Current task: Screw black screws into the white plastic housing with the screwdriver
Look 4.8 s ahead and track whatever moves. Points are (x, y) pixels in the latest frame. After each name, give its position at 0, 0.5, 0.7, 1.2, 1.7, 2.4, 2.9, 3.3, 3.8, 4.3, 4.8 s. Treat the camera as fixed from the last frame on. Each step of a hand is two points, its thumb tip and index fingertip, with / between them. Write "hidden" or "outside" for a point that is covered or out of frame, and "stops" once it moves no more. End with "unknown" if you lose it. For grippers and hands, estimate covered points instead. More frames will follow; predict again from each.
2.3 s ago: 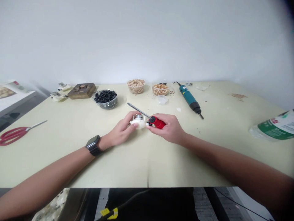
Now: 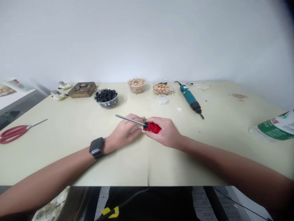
red-handled screwdriver: (144, 125) (145, 123) (152, 116) (149, 122) (148, 122) (148, 122) (148, 122) (148, 123) (151, 120) stops
small black screw: hidden (142, 124) (137, 119) stops
left hand: (142, 129)/(146, 125) (143, 127)/(141, 122) (142, 124)/(137, 120) (141, 126)/(136, 121) (141, 126)/(136, 121) (140, 125)/(138, 121) (140, 124)/(138, 119) (140, 123)/(138, 119) (140, 126)/(138, 119) (141, 126)/(137, 120) (137, 123)/(138, 121)
right hand: (143, 131)/(146, 127) (142, 132)/(143, 123) (143, 132)/(145, 118) (144, 135)/(140, 123) (144, 134)/(138, 123) (146, 129)/(143, 126) (148, 127)/(139, 123) (148, 128)/(140, 121) (148, 128)/(145, 126) (146, 130)/(142, 124) (147, 130)/(140, 121)

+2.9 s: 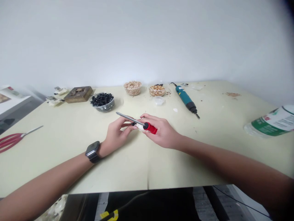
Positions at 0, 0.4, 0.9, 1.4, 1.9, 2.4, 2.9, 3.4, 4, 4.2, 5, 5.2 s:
red-handled screwdriver: (144, 125) (145, 125) (147, 122) (146, 122) (148, 122) (148, 122) (148, 121) (152, 117) (154, 110) stops
white plastic housing: (140, 126) (141, 126) (142, 126) (142, 128) (143, 127) (142, 127) (141, 127) (144, 123) (147, 119) stops
small black screw: (134, 124) (135, 123) (133, 123) (132, 124) (133, 124) (133, 125) (132, 123) (134, 118) (139, 112) (139, 112) stops
left hand: (137, 127)/(134, 121) (136, 126)/(134, 122) (137, 128)/(134, 122) (137, 128)/(134, 123) (133, 126)/(134, 123) (137, 130)/(135, 123) (136, 126)/(132, 123) (138, 120)/(136, 117) (144, 114)/(139, 113) (141, 113)/(138, 113) (142, 116)/(138, 114) (143, 117)/(138, 114)
right hand: (144, 130)/(136, 125) (145, 130)/(136, 123) (144, 131)/(141, 129) (142, 133)/(138, 126) (143, 132)/(136, 124) (143, 132)/(136, 125) (141, 132)/(134, 121) (143, 128)/(138, 117) (144, 123)/(142, 112) (145, 123)/(142, 113) stops

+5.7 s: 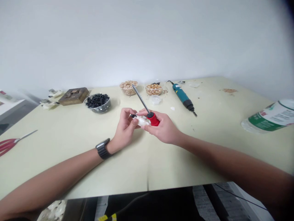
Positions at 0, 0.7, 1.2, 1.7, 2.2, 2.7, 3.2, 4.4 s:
red-handled screwdriver: (149, 113) (149, 114) (160, 102) (152, 107) (151, 111) (150, 111) (150, 111) (153, 116)
white plastic housing: (143, 121) (143, 122) (136, 114) (125, 116) (127, 123) (127, 124) (127, 124) (128, 129)
small black screw: (133, 115) (133, 116) (127, 107) (118, 106) (121, 111) (122, 112) (122, 113) (124, 117)
left hand: (139, 118)/(134, 115) (139, 118)/(133, 116) (133, 110)/(127, 107) (121, 110)/(121, 106) (123, 116)/(125, 111) (124, 116)/(125, 112) (124, 117)/(126, 113) (125, 122)/(127, 117)
right hand: (142, 126)/(137, 116) (142, 126)/(138, 117) (152, 109)/(151, 102) (157, 111)/(156, 109) (156, 113)/(153, 110) (155, 113)/(152, 110) (155, 114)/(152, 111) (157, 117)/(155, 117)

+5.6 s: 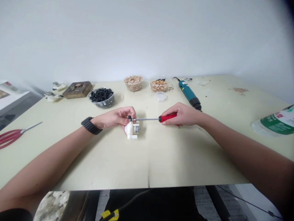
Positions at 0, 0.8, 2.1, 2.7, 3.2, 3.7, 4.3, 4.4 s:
red-handled screwdriver: (158, 119) (162, 124) (158, 110) (159, 111) (161, 113) (162, 118) (164, 121) (164, 122)
white plastic housing: (132, 130) (133, 134) (135, 121) (136, 123) (136, 126) (135, 130) (136, 133) (137, 135)
small black screw: (130, 118) (132, 122) (131, 110) (132, 111) (132, 115) (133, 118) (134, 121) (135, 122)
left hand: (130, 123)/(132, 118) (133, 127)/(134, 123) (133, 114)/(133, 111) (134, 116)/(134, 112) (134, 119)/(134, 115) (135, 123)/(135, 118) (137, 127)/(137, 123) (138, 128)/(137, 123)
right hand: (163, 125)/(162, 124) (165, 128)/(167, 132) (163, 113)/(160, 111) (164, 114)/(163, 110) (166, 115)/(164, 113) (166, 122)/(164, 120) (169, 127)/(170, 128) (169, 127)/(170, 128)

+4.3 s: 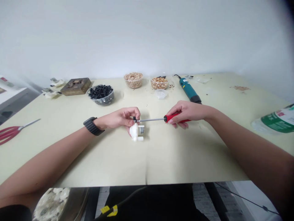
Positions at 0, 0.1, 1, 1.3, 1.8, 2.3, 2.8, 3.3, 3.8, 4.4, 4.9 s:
red-handled screwdriver: (164, 119) (164, 120) (168, 120) (165, 105) (157, 108) (157, 104) (160, 100) (158, 103) (157, 104) stops
white plastic housing: (136, 131) (137, 132) (140, 131) (144, 123) (150, 123) (146, 118) (138, 112) (133, 110) stops
small black screw: (135, 118) (135, 119) (137, 118) (137, 112) (141, 113) (137, 109) (131, 103) (129, 99) stops
left hand: (138, 124)/(137, 120) (138, 125)/(137, 121) (140, 123)/(140, 118) (140, 116)/(141, 113) (147, 117)/(144, 115) (155, 125)/(148, 112) (145, 113)/(139, 109) (135, 107)/(134, 104) (134, 109)/(134, 106) (135, 110)/(135, 108) (140, 109)/(134, 107)
right hand: (169, 125)/(171, 126) (170, 125)/(170, 126) (175, 131)/(177, 127) (165, 117)/(171, 117) (153, 121)/(154, 117) (147, 118)/(152, 114) (159, 110)/(161, 107) (161, 107)/(161, 105) (161, 108)/(160, 106) stops

